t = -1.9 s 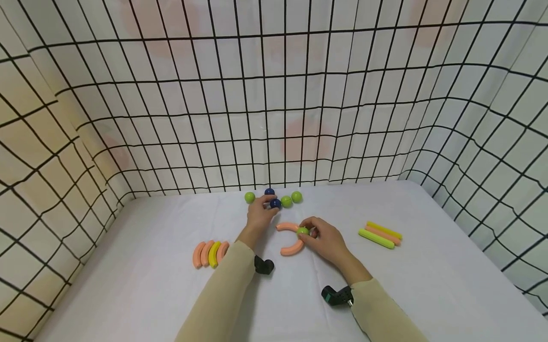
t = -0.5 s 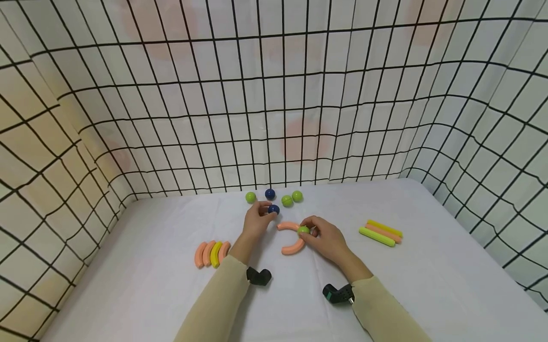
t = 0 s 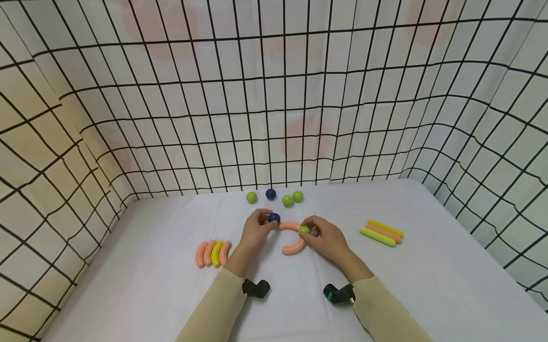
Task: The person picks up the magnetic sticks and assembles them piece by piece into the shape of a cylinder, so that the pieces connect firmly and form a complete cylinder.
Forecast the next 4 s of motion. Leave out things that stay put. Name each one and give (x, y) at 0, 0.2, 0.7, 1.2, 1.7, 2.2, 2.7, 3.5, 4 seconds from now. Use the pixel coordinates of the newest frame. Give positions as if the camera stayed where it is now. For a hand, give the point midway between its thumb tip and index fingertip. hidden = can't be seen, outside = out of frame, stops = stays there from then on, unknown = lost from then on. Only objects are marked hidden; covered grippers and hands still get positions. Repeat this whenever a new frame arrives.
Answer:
dark blue magnetic ball: (274, 219) (272, 221) (270, 226) (272, 228) stops
left hand: (278, 217) (276, 219) (275, 225) (277, 228) stops

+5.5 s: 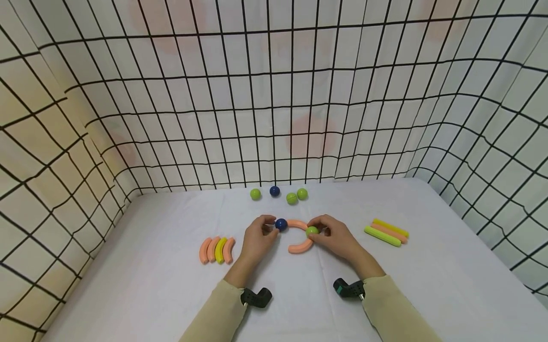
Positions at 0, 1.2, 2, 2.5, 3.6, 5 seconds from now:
green magnetic ball: (255, 195) (256, 195) (256, 195) (258, 199) (256, 203) (271, 225)
left hand: (280, 224) (262, 193) (265, 192) (264, 198) (261, 201) (278, 224)

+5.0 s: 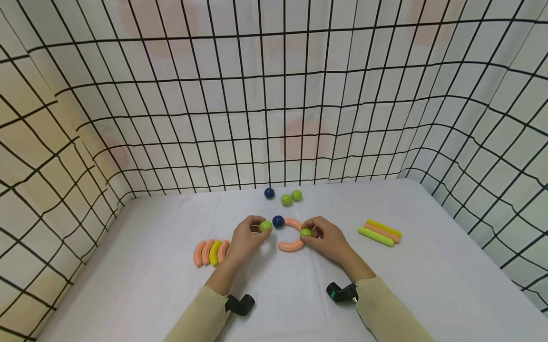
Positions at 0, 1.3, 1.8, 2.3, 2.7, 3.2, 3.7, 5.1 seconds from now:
green magnetic ball: (265, 227) (270, 242) (271, 242) stops
left hand: (272, 225) (276, 240) (276, 240) (277, 240) (278, 240) (278, 241) (278, 241) (256, 223)

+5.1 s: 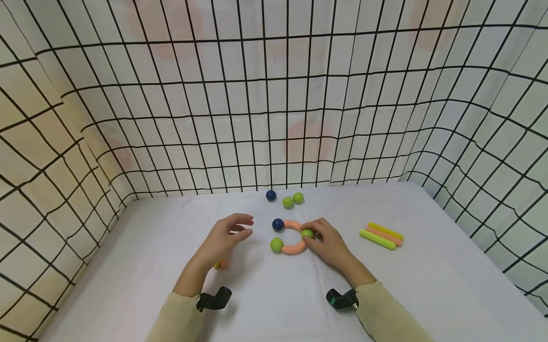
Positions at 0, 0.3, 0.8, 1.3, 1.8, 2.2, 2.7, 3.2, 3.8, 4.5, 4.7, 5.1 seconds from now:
curved pink magnetic stick: (199, 256) (199, 256) (199, 256) (199, 256) (199, 255) (198, 254) (196, 253) (195, 252) (193, 236) (204, 227) (209, 226) (218, 227)
left hand: (258, 225) (241, 224) (217, 227) (210, 237) (211, 245) (210, 246) (209, 245) (211, 243) (205, 225) (210, 219) (215, 220) (224, 221)

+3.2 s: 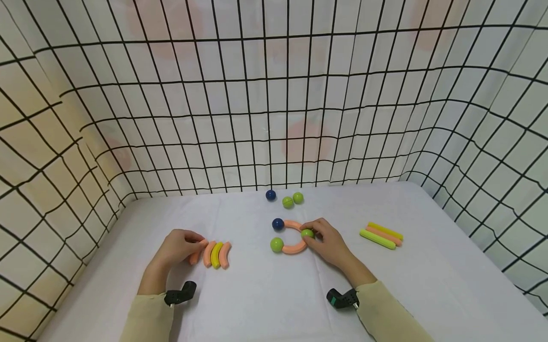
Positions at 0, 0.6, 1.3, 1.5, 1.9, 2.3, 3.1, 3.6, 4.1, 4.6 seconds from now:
curved pink magnetic stick: (195, 252) (193, 236) (204, 227) (209, 226) (218, 227) (230, 229) (245, 234) (255, 238) (261, 239) (265, 238)
left hand: (211, 243) (205, 225) (210, 219) (215, 220) (224, 221) (235, 224) (250, 227) (261, 233) (268, 232) (272, 231)

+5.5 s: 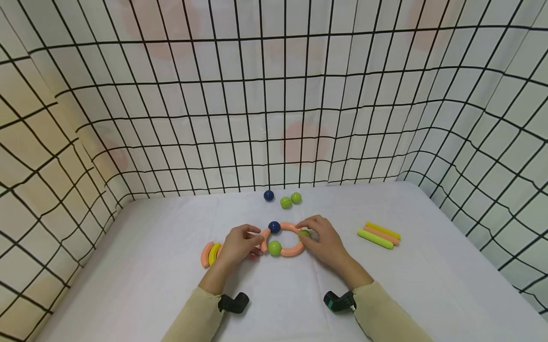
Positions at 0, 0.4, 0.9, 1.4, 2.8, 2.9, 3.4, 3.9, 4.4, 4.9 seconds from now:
left hand: (267, 235) (269, 236) (270, 236) (271, 236) (272, 237) (272, 237) (272, 236) (275, 237) (283, 247) (285, 253)
right hand: (300, 231) (285, 240) (280, 248) (281, 251) (280, 253) (280, 254) (286, 245) (304, 233) stops

